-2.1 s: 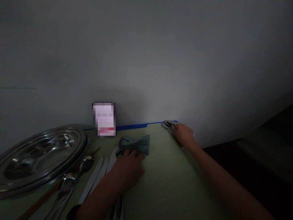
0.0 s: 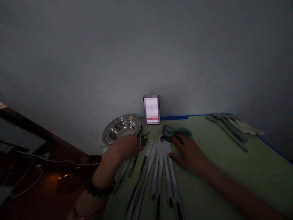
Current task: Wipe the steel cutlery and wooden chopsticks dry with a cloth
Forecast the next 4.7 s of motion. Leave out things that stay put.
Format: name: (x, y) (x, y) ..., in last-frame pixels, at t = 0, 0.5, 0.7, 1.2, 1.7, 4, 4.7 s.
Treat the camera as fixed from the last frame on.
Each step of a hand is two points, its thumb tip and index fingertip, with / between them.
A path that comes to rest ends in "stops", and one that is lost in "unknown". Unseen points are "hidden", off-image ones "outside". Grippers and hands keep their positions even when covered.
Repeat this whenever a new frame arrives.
green knitted cloth: (177, 131) (177, 132) (177, 132) (177, 132) (177, 132) (194, 134) (192, 137)
steel spoon: (138, 153) (150, 146) (148, 149) (149, 149) (148, 143) (161, 131) (161, 131)
left hand: (142, 148)/(136, 152) (149, 147)/(150, 146) (147, 149)/(146, 147) (146, 148)/(146, 149) (151, 145)/(150, 149) (163, 133)/(158, 141) (163, 134)/(158, 141)
right hand: (171, 154)/(171, 138) (174, 150)/(172, 138) (174, 150)/(172, 138) (174, 150)/(172, 138) (170, 152)/(173, 136) (204, 136)/(194, 127) (206, 142)/(193, 132)

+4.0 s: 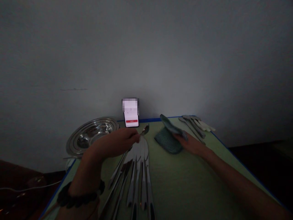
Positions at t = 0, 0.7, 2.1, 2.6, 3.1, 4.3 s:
green knitted cloth: (169, 136) (168, 139) (152, 132) (158, 132) (168, 137) (178, 132)
steel spoon: (140, 135) (140, 135) (133, 129) (139, 126) (147, 123) (154, 129)
right hand: (177, 137)/(170, 129) (179, 142)/(169, 134) (153, 123)/(153, 130) (151, 123)/(159, 134) (159, 134)/(149, 129) (165, 123)/(161, 125)

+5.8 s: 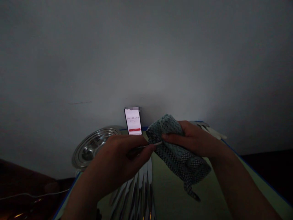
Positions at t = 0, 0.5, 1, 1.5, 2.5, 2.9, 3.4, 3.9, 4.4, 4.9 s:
green knitted cloth: (178, 150) (172, 163) (167, 129) (158, 144) (185, 162) (176, 159) (172, 149) (165, 127) (159, 126) (147, 148)
steel spoon: (154, 145) (143, 150) (153, 132) (135, 140) (140, 139) (142, 139) (145, 149) (150, 149) (153, 137) (142, 133)
left hand: (152, 148)/(145, 157) (144, 136)/(138, 153) (151, 134)/(148, 146) (138, 145)/(130, 153) unknown
right hand: (162, 141)/(158, 141) (160, 158)/(150, 152) (168, 117)/(163, 116) (155, 141)/(147, 137) (178, 158)/(174, 164) (166, 147)/(160, 149) (170, 145)/(168, 150) (158, 125)/(161, 127) (159, 118)/(150, 126) (140, 141)/(146, 151)

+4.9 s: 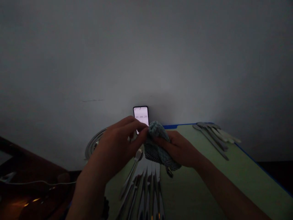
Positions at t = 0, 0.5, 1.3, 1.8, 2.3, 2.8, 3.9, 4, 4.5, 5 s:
green knitted cloth: (158, 145) (163, 150) (171, 153) (174, 145) (170, 160) (193, 157) (170, 156) (175, 166) (189, 162) (192, 160)
steel spoon: (154, 130) (143, 125) (151, 142) (153, 136) (148, 144) (162, 149) (156, 140) (158, 143) (156, 150) (162, 149)
left hand: (148, 132)/(149, 133) (134, 123)/(133, 125) (151, 133)/(143, 148) (150, 125)/(147, 139) (154, 125)/(145, 141) (150, 141)/(142, 155) (155, 133)/(154, 145) (158, 137)/(155, 149) (145, 149)/(138, 160) (152, 148)/(152, 158)
right hand: (153, 139)/(158, 149) (157, 146)/(156, 152) (166, 149)/(161, 153) (169, 143)/(168, 147) (162, 156)/(160, 162) (183, 157)/(174, 151) (160, 150)/(159, 151) (157, 152)/(159, 157) (169, 152)/(180, 159) (173, 152)/(179, 155)

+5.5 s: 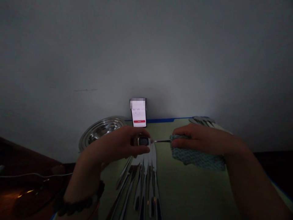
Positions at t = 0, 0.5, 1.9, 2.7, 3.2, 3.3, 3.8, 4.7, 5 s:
green knitted cloth: (192, 154) (178, 158) (168, 159) (190, 151) (180, 155) (184, 152) (168, 151) (163, 125) (163, 133)
steel spoon: (158, 141) (152, 146) hidden (157, 139) (155, 142) (154, 139) (143, 118) (150, 130) (150, 130)
left hand: (150, 147)/(150, 142) (154, 150)/(155, 148) (153, 140)/(150, 151) (145, 133)/(134, 149) (149, 136)/(138, 151) (144, 133)/(133, 148) (148, 119)/(147, 124) (149, 131)/(143, 145) (152, 130)/(142, 145)
right hand: (170, 143)/(178, 148) (154, 142)/(160, 148) (152, 146)/(153, 152) (170, 139)/(179, 146) (160, 144)/(169, 151) (163, 141)/(173, 147) (153, 129)/(154, 139) (171, 106)/(158, 112) (163, 115)/(155, 120)

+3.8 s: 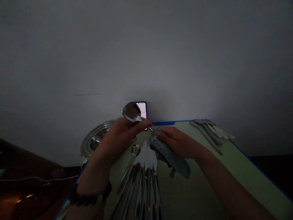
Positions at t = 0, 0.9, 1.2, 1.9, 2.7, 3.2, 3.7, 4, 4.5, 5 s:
green knitted cloth: (168, 155) (164, 130) (164, 137) (165, 149) (176, 146) (176, 146) (174, 134) (177, 118) (165, 125) (179, 119)
steel spoon: (145, 123) (151, 134) (151, 134) (147, 144) (158, 142) (157, 142) (157, 133) (163, 133) (170, 117) (158, 124)
left hand: (149, 124)/(149, 129) (150, 135)/(145, 149) (153, 134)/(144, 149) (146, 143)/(143, 153) (154, 143)/(153, 151) (155, 143)/(154, 150) (154, 136)/(154, 143) (160, 145)/(155, 159) (161, 139)/(160, 148) (143, 129)/(138, 144)
right hand: (154, 134)/(155, 143) (171, 111)/(159, 117) (164, 119)/(156, 124) (166, 150)/(155, 146) (169, 142)/(159, 138) (165, 141)/(158, 139) (170, 126)/(166, 127) (179, 106)/(173, 110) (171, 111)/(163, 118) (177, 111)/(175, 115)

